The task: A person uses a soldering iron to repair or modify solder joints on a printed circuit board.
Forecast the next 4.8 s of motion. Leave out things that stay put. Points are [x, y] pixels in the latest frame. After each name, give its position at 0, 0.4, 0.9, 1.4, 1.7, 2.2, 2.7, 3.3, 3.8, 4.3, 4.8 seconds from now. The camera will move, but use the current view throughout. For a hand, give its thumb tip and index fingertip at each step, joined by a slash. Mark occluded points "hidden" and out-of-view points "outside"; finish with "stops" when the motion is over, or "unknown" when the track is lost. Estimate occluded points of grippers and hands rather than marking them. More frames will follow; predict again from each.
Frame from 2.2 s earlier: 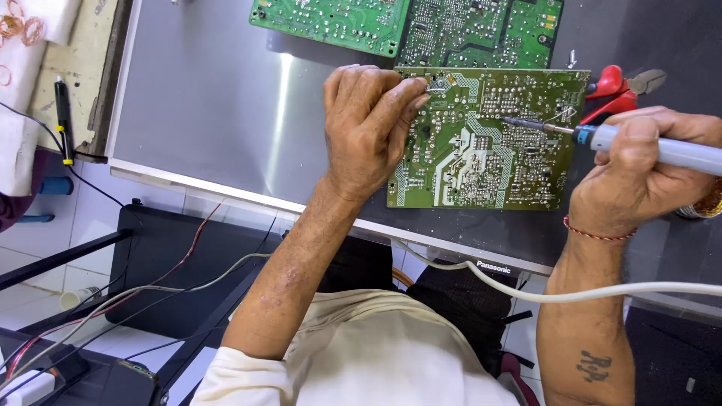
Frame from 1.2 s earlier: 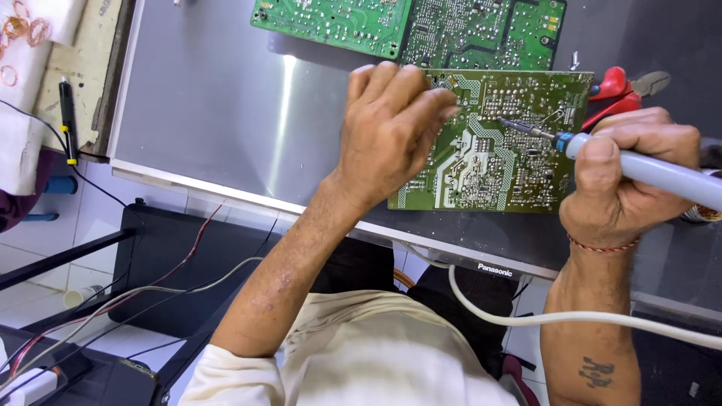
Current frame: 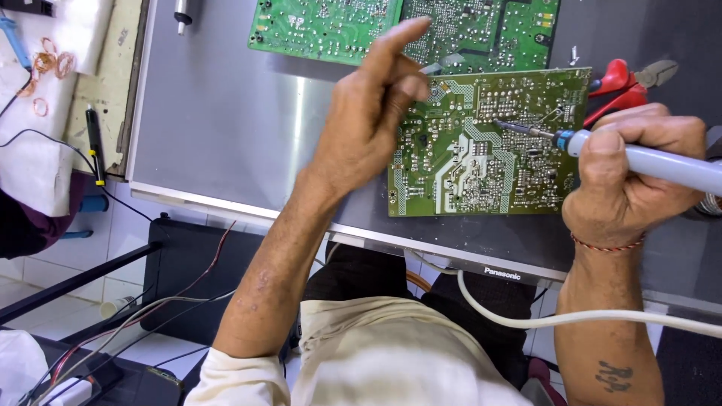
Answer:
grey-blue soldering iron: [600, 148] [588, 152] [594, 150] [594, 150] [594, 149] [590, 151] [584, 154] [598, 154] [609, 152] [601, 150] [581, 153]
thin solder wire: [438, 65] [451, 82] [466, 102] [480, 121] [481, 121] [477, 121] [470, 120] [471, 120] [472, 116] [482, 121] [487, 122]
left hand: [407, 80]/[420, 25] [462, 109]/[458, 105] [464, 115]/[464, 122] [470, 113]/[464, 123] [472, 117]/[465, 122] [454, 121]/[464, 124] [446, 112]/[449, 122] [452, 109]/[455, 115] [465, 115]/[457, 107] [476, 118]/[467, 116] [479, 119]/[468, 118]
right hand: [605, 131]/[621, 138] [600, 134]/[596, 153] [605, 130]/[620, 143] [602, 132]/[621, 140] [603, 133]/[623, 140] [596, 134]/[614, 142] [591, 136]/[608, 150] [614, 132]/[610, 161] [630, 130]/[627, 155] [619, 128]/[623, 149] [581, 138]/[599, 144]

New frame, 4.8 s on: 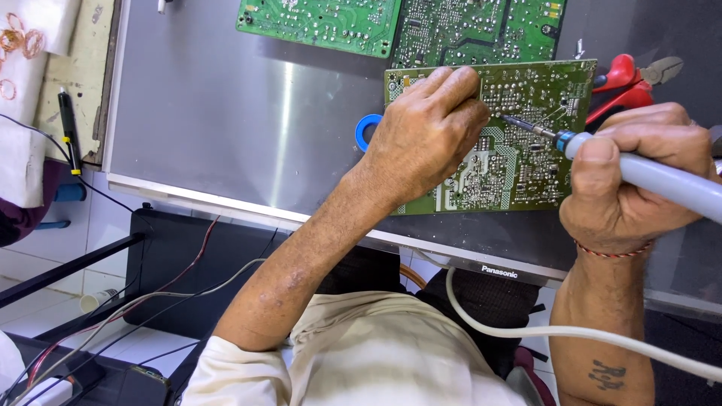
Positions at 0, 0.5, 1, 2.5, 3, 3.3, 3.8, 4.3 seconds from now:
thin solder wire: [495, 117] [495, 117] [496, 117] [443, 112] stops
left hand: [488, 114]/[475, 113] [485, 114]/[474, 121] [484, 113]/[473, 123] [434, 125]/[429, 115] stops

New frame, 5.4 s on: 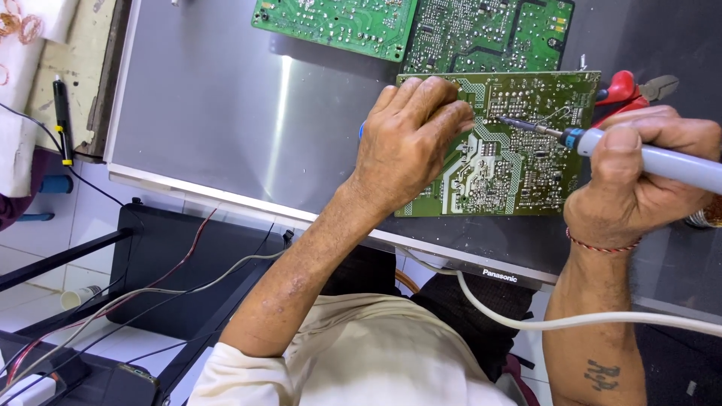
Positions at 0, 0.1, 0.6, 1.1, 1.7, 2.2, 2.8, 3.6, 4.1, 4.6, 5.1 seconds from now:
grey-blue soldering iron: [607, 147] [605, 148] [599, 145] [597, 138] [600, 141] [602, 140] [606, 145] [673, 134] [653, 143] [657, 133] [657, 135]
olive-green circuit board: [493, 144] [492, 145] [493, 145] [492, 145] [494, 145] [495, 144] [496, 146] [502, 143] [500, 146] [498, 166] [500, 173]
thin solder wire: [478, 120] [479, 119] [486, 120] [490, 118] [490, 117] [492, 117] [488, 126] [430, 78] [421, 71] [425, 73] [430, 81]
left hand: [477, 119]/[465, 111] [478, 121]/[464, 110] [485, 120]/[468, 111] [487, 117]/[475, 110] [482, 117]/[478, 113] [484, 117]/[480, 113] [487, 125]/[473, 118] [410, 92]/[415, 92] [403, 88]/[407, 79] [407, 91]/[413, 73] [413, 97]/[419, 85]
right hand: [629, 125]/[630, 137] [624, 128]/[631, 137] [615, 128]/[628, 134] [606, 116]/[611, 127] [604, 120]/[617, 131] [609, 119]/[619, 130] [614, 127]/[630, 135] [710, 125]/[681, 140] [686, 125]/[667, 142] [691, 122]/[664, 137] [695, 122]/[661, 145]

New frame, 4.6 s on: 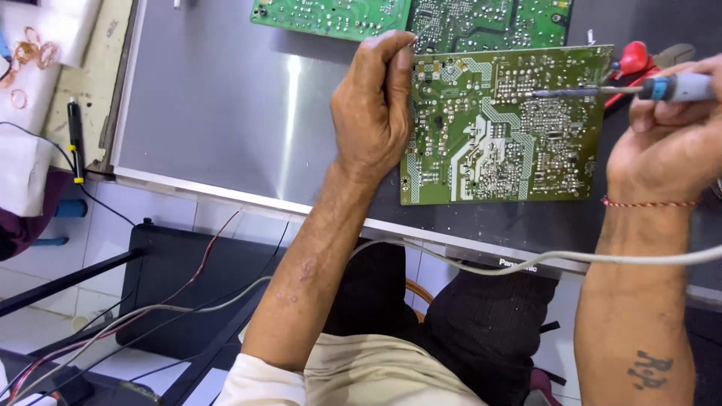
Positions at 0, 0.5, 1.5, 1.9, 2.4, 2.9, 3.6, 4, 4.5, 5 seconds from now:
grey-blue soldering iron: [677, 88] [677, 87] [681, 84] [698, 78] outside [695, 86] [687, 89] stops
olive-green circuit board: [504, 126] [507, 136] [500, 128] [516, 112] [525, 119] [516, 99] [514, 102] [513, 103] [515, 105] [515, 109]
thin solder wire: [421, 37] [428, 48] [434, 40] [450, 34] hidden hidden hidden hidden hidden [562, 78]
left hand: [404, 58]/[409, 39] [411, 66]/[416, 55] [420, 60]/[423, 49] [436, 49]/[436, 39] [475, 47]/[499, 69] [524, 57]/[524, 65] [536, 57]/[511, 74] [538, 58]/[514, 74] [537, 69]/[522, 81] [543, 81]/[532, 87]
right hand: [713, 72]/[684, 91] [717, 68]/[682, 98] outside/[690, 87] outside outside outside/[714, 107] outside/[715, 109] [720, 72]/[705, 110] [720, 74]/[710, 115] outside/[712, 117]

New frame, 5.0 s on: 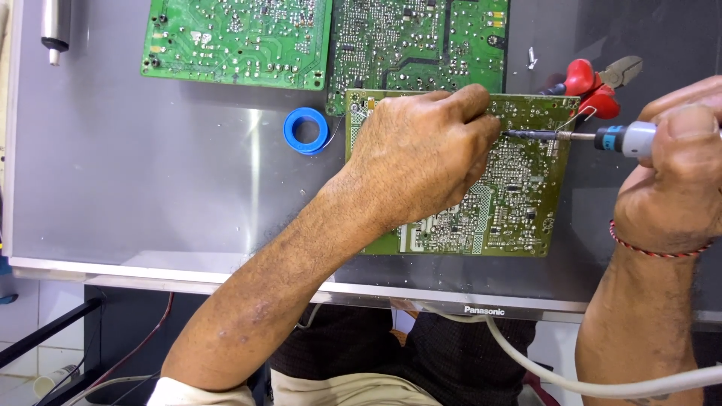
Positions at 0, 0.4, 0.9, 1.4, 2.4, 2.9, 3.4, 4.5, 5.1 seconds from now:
grey-blue soldering iron: [636, 140] [640, 141] [639, 142] [639, 140] [639, 142] [638, 142] [641, 141] [654, 132] [652, 133]
left hand: [482, 138]/[470, 144] [485, 137]/[476, 143] [482, 141]/[473, 149] [488, 139]/[475, 151] [486, 139]/[474, 150] [482, 146]/[476, 150] [473, 140]/[474, 144] [460, 120]/[465, 131] [479, 126]/[471, 144]
right hand: [676, 125]/[667, 166] [675, 126]/[669, 170] [678, 119]/[663, 163] [679, 116]/[664, 160] [675, 123]/[667, 167] [674, 131]/[670, 170] [676, 128]/[672, 168] [692, 112]/[672, 148] [688, 118]/[671, 152]

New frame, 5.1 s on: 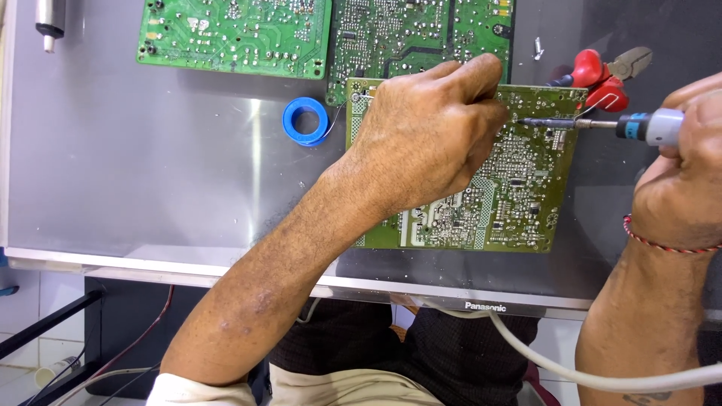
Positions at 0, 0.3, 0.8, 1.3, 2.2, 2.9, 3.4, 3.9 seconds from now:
right hand: [699, 111]/[680, 147] [697, 107]/[673, 142] [698, 107]/[674, 142] [704, 106]/[677, 139] [701, 108]/[675, 142] [708, 109]/[684, 143] [697, 117]/[689, 155] [698, 119]/[693, 162]

